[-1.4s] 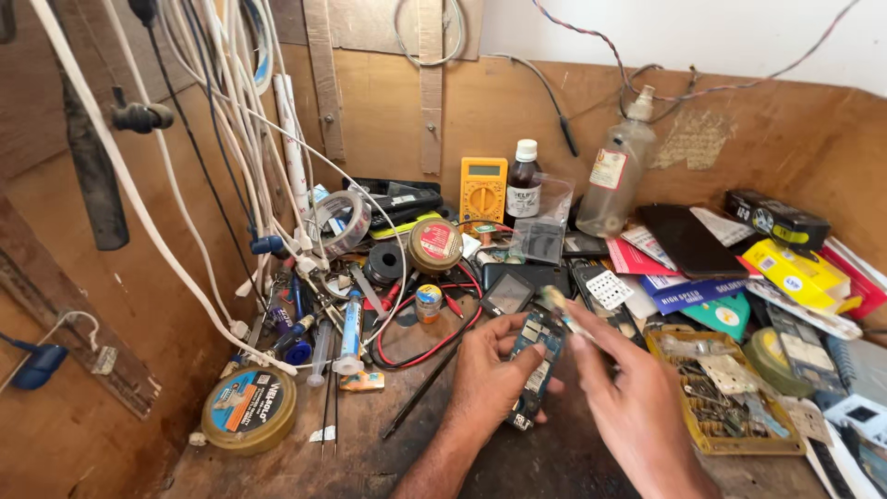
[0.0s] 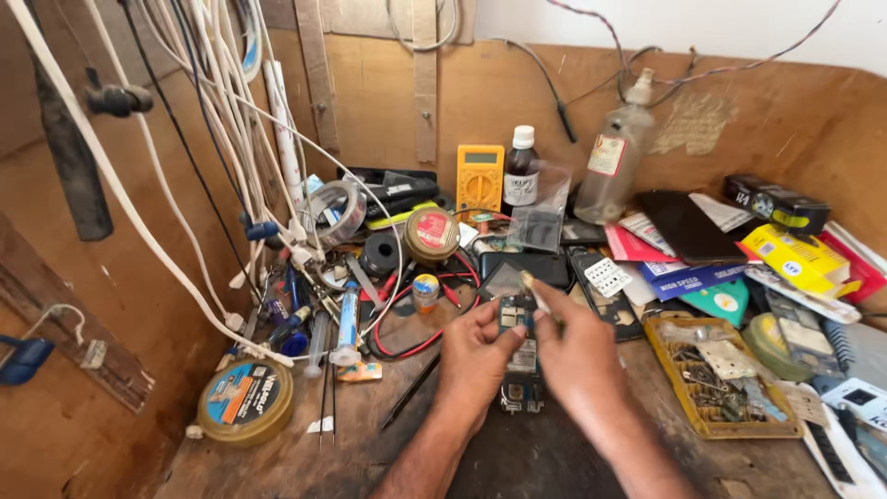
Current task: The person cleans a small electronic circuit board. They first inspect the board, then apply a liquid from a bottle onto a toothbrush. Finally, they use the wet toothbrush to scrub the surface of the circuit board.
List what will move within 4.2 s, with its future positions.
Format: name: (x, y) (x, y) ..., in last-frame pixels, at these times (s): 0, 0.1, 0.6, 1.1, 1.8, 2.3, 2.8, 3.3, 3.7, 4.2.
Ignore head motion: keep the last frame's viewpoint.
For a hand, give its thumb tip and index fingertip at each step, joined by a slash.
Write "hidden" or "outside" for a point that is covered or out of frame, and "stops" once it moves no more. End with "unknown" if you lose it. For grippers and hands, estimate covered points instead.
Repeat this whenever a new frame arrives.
toothbrush: (546, 308) (576, 307) (560, 318) (538, 325) (537, 320) (543, 315) (573, 311) (550, 330) (536, 321) (533, 313)
right hand: (541, 305)/(541, 278) (559, 315)/(560, 282) (550, 330)/(542, 293) (537, 337)/(526, 303) (530, 318)/(521, 282) (538, 325)/(529, 288) (566, 337)/(558, 299) (549, 343)/(543, 300) (536, 319)/(530, 290) (540, 321)/(534, 292)

